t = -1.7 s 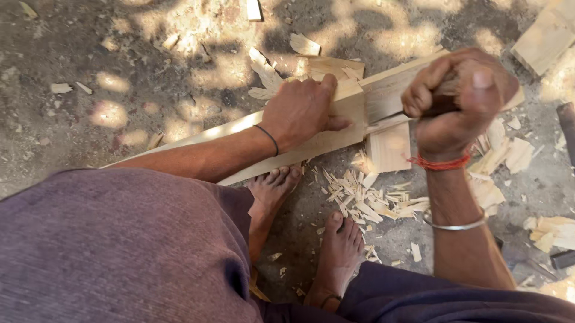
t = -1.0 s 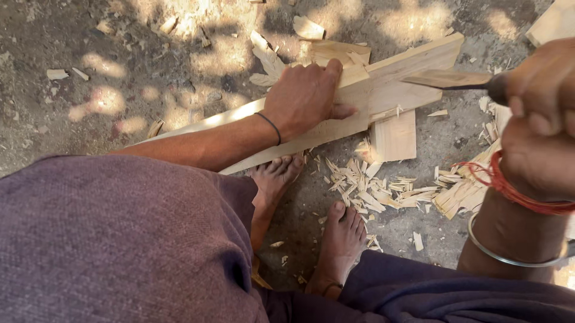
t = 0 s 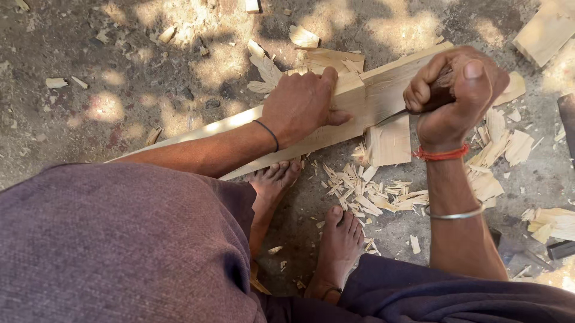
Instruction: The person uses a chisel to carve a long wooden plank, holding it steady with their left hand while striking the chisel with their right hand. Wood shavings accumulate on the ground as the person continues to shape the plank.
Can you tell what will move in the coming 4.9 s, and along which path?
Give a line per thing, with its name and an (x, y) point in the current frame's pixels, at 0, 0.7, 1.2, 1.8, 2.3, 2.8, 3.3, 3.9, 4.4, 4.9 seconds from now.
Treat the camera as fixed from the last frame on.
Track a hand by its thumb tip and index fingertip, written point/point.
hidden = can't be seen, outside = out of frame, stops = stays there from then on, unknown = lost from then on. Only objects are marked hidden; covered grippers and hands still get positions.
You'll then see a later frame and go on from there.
chisel with dark wooden handle: (429, 100) (492, 75) (470, 90) (453, 85) (470, 83) (452, 87) (435, 95) (441, 96) (473, 85) (439, 94)
right hand: (516, 74)/(462, 85) (552, 71)/(482, 80) (532, 69)/(468, 64) (556, 53)/(467, 68) (550, 72)/(467, 81) (529, 69)/(472, 68) (520, 75)/(469, 62) (547, 78)/(483, 77) (537, 80)/(484, 80) (552, 76)/(478, 71)

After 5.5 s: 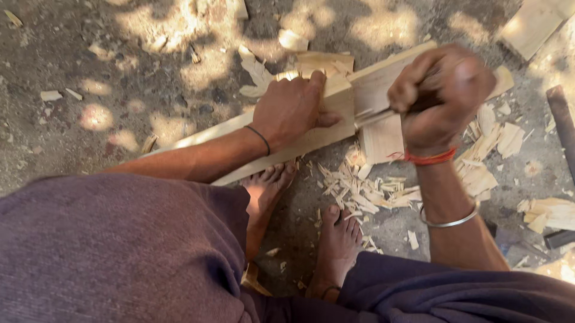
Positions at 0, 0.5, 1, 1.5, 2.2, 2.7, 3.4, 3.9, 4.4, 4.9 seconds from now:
long wooden plank: (300, 145) (300, 145) (300, 146) (301, 144) (300, 145) (299, 145) (355, 120) (346, 138) (374, 128) (286, 161)
chisel with dark wooden handle: (415, 102) (432, 91) (421, 100) (399, 107) (402, 102) (434, 97) outside (501, 130) (461, 135) (456, 138)
left hand: (340, 123)/(311, 94) (342, 125)/(310, 95) (341, 125)/(310, 94) (341, 124)/(311, 89) (341, 125)/(310, 93) (343, 123)/(313, 95) (336, 136)/(336, 121) (325, 158)/(337, 117) (350, 159)/(360, 127) (363, 175)/(366, 149)
right hand: (472, 65)/(424, 76) (531, 74)/(474, 77) (503, 94)/(445, 79) (451, 67)/(409, 90) (464, 54)/(414, 79) (495, 55)/(434, 77) outside (563, 35)/(502, 86) (543, 51)/(480, 89) (534, 61)/(470, 97)

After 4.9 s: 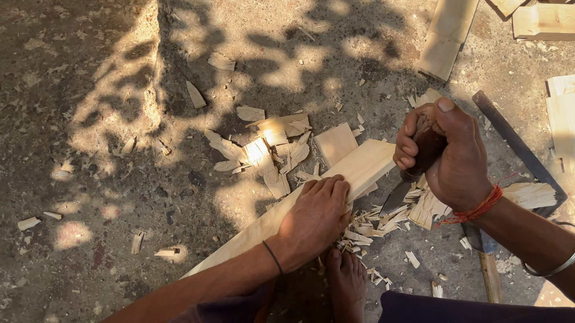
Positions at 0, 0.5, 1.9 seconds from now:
long wooden plank: (274, 220) (331, 170) (284, 214)
chisel with dark wooden handle: (413, 169) (425, 151) (413, 135)
left hand: (348, 212)/(343, 188) (334, 186)/(326, 158) (311, 188)/(286, 171)
right hand: (448, 98)/(412, 131) (486, 81)/(422, 124) (467, 134)/(425, 147)

